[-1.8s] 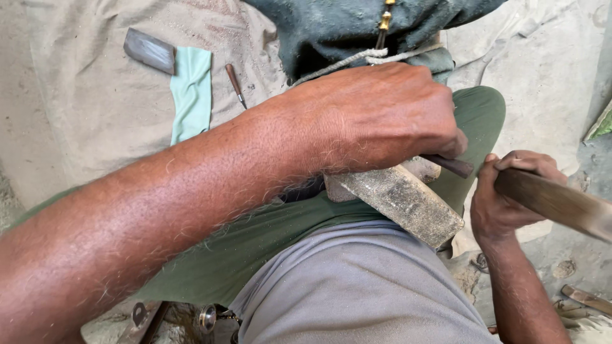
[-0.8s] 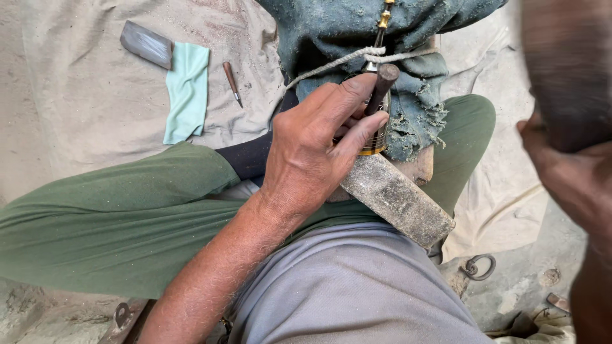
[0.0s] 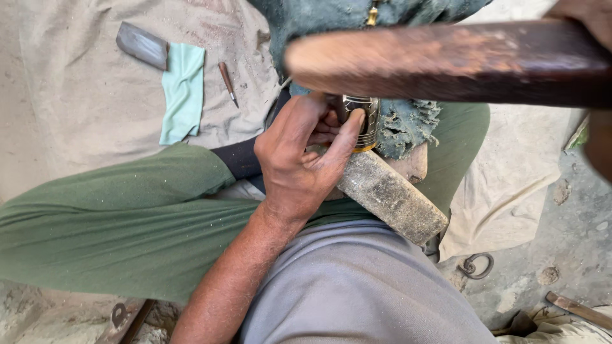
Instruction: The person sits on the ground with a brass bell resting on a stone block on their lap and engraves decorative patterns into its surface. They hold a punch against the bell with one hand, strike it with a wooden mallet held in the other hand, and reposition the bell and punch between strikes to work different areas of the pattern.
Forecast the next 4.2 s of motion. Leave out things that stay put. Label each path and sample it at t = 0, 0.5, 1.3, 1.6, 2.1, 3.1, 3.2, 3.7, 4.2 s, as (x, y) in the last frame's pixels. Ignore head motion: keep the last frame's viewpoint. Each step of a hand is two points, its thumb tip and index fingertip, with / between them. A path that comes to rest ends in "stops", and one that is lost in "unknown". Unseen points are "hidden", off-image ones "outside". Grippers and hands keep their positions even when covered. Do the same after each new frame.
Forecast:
dark metal punch: (333, 102) (323, 119) (389, 89) (412, 100) (428, 123) (404, 130) (403, 134) (400, 149) (313, 33)
wooden stick mallet: (469, 63) (388, 43) (610, 54) (574, 123) (512, 153) (530, 187) (536, 167) (547, 214) (516, 153)
left hand: (355, 116)/(334, 103) (353, 116)/(326, 117) (385, 115)/(380, 83) (395, 126)/(404, 93) (398, 132)/(413, 116) (372, 128)/(418, 118) (373, 128)/(418, 124) (376, 140)/(409, 146) (329, 79)/(317, 36)
right hand: (547, 83)/(555, 87) (543, 93)/(550, 93) (540, 92)/(553, 90) (523, 121)/(539, 118) (474, 168)/(486, 166) (455, 194)/(478, 186) (465, 198)/(485, 195) (470, 202)/(491, 197) (467, 181)/(477, 165)

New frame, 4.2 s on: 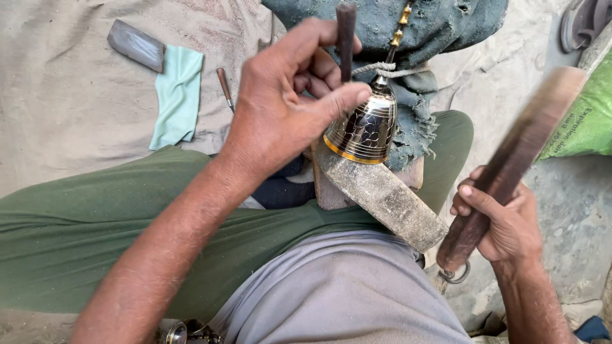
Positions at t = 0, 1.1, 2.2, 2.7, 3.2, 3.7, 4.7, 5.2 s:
dark metal punch: (346, 50) (446, 93) (445, 109) (422, 80) (369, 76) (422, 74) (462, 97) (441, 74)
wooden stick mallet: (510, 167) (532, 154) (514, 143) (490, 100) (546, 45) (492, 67) (521, 174) (546, 102)
left hand: (357, 94)/(351, 53) (421, 119)/(461, 73) (411, 120)/(448, 100) (405, 108)/(424, 60) (392, 99)/(368, 82) (415, 105)/(420, 64) (437, 119)/(478, 84) (412, 106)/(451, 52)
right hand: (465, 193)/(473, 177) (480, 167)/(496, 159) (480, 168)/(503, 162) (494, 135)/(512, 135) (506, 89)/(522, 81) (500, 99)/(511, 89) (461, 171)/(474, 170) (497, 138)/(516, 126)

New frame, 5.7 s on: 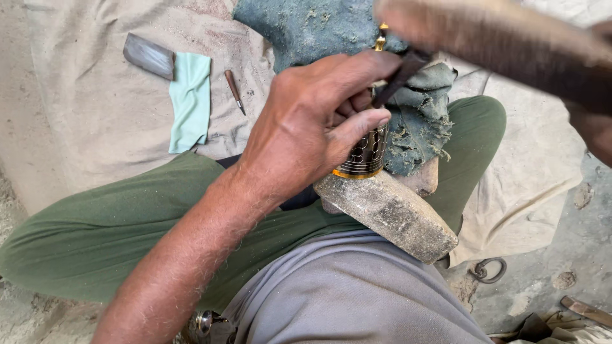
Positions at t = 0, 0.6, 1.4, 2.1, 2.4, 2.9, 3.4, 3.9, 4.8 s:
dark metal punch: (396, 81) (360, 70) (436, 99) (337, 64) (352, 68) (396, 77) (439, 103) (435, 98) (364, 99)
wooden stick mallet: (516, 50) (553, 15) (596, 144) (572, 11) (561, 4) (603, 80) (538, 117) (560, 122) (578, 39)
left hand: (385, 119)/(398, 59) (377, 102)/(357, 68) (406, 128)/(432, 85) (359, 98)/(342, 65) (369, 103)/(351, 67) (396, 116)/(395, 58) (409, 131)/(452, 84) (406, 128)/(439, 82) (385, 112)/(365, 83)
right hand: (568, 75)/(579, 41) (550, 68)/(560, 46) (539, 157)/(554, 149) (560, 70)/(575, 50) (558, 57)/(573, 32) (540, 113)/(565, 90) (480, 167)/(502, 158) (506, 146)/(520, 142) (535, 103)/(544, 85)

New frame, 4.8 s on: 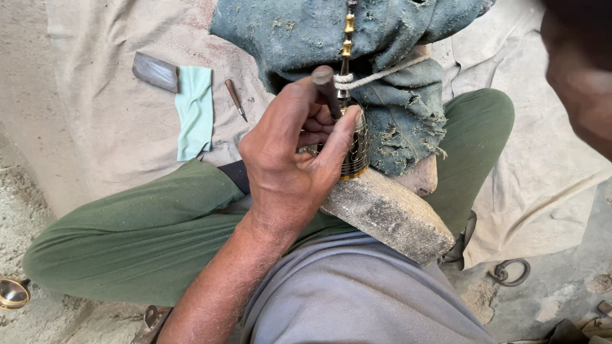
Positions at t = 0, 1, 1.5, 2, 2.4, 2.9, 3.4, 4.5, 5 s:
dark metal punch: (331, 98) (420, 109) (421, 151) (246, 98) (307, 122) hidden hidden (250, 147) (237, 152)
wooden stick mallet: (583, 17) (508, 122) (548, 189) (525, 180) (482, 173) (482, 178) (471, 191) (463, 170) (462, 155)
engraved brass bell (goblet-shaped): (352, 143) (352, 143) (352, 143) (352, 143) (337, 128) (335, 132) (355, 118) (348, 106) (348, 106)
left hand: (355, 110)/(329, 83) (384, 131)/(407, 101) (383, 136)/(408, 139) (270, 114)/(263, 100) (352, 161)/(310, 97) (354, 157)/(322, 106) (363, 141)/(330, 90) (252, 170)/(247, 148) (248, 165)/(243, 137)
right hand: (541, 89)/(550, 70) (492, 163)/(505, 160) (477, 176)/(494, 176) (486, 183)/(502, 171) (453, 176)/(467, 167) (455, 177)/(469, 168) (435, 211)/(444, 187) (443, 178)/(444, 165) (439, 174)/(443, 162)

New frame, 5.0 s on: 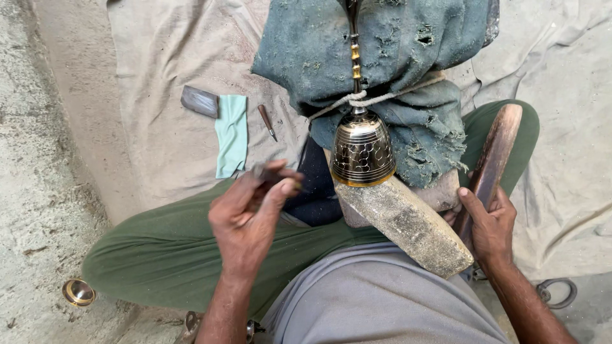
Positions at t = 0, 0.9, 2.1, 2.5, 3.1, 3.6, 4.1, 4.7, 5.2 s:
dark metal punch: (276, 176) (414, 142) (389, 149) (417, 142) (391, 136) (420, 141) (443, 166) (437, 139) (446, 152)
wooden stick mallet: (488, 174) (546, 159) (568, 106) (527, 144) (561, 139) (497, 130) (552, 186) (516, 162) (554, 193)
left hand: (285, 187)/(281, 163) (409, 164)/(418, 127) (399, 159)/(390, 134) (408, 161)/(414, 128) (395, 158)/(389, 118) (404, 164)/(418, 127) (410, 174)/(440, 158) (409, 163)/(440, 124) (416, 157)/(454, 138)
right hand: (464, 192)/(468, 181) (493, 197)/(509, 174) (507, 154)/(528, 151) (497, 183)/(514, 186) (502, 176)/(517, 157) (502, 178)/(519, 179) (484, 216)/(496, 213) (479, 216)/(499, 192) (492, 212)/(510, 201)

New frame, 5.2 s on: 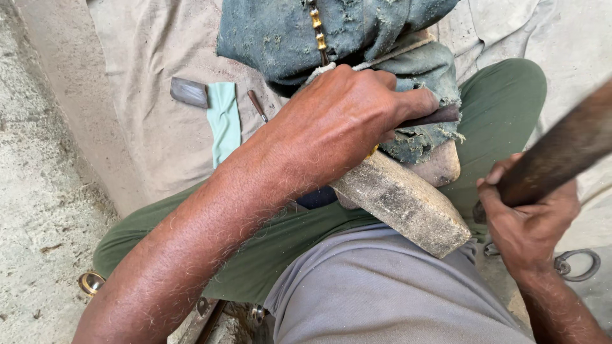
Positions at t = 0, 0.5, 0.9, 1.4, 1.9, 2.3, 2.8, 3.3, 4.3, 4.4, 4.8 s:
dark metal punch: (423, 118) (418, 126) (400, 119) (364, 110) (342, 110) (310, 140) (271, 160) (385, 95) (334, 112) (329, 113) (313, 119)
wooden stick mallet: (557, 155) (499, 143) (579, 137) outside (516, 34) (320, 55) (345, 63) (550, 90) (267, 113) (214, 126) (334, 60)
left hand: (391, 126)/(430, 101) (388, 132)/(412, 114) (379, 147)/(405, 106) (364, 135)/(360, 92) (353, 136)/(334, 97) (337, 140)/(311, 134) (314, 147)/(288, 137) (379, 127)/(380, 72) (326, 131)/(300, 122) (328, 130)/(301, 126) (340, 123)/(318, 119)
right hand: (488, 180)/(508, 167) (496, 178)/(517, 158) (512, 166)/(529, 156) (578, 86)/(591, 59) (497, 63)/(476, 18) (454, 70)/(400, 40) (457, 74)/(419, 22) (483, 161)/(500, 132) (400, 53)/(324, 11) (334, 53)/(277, 22) (443, 59)/(417, 6)

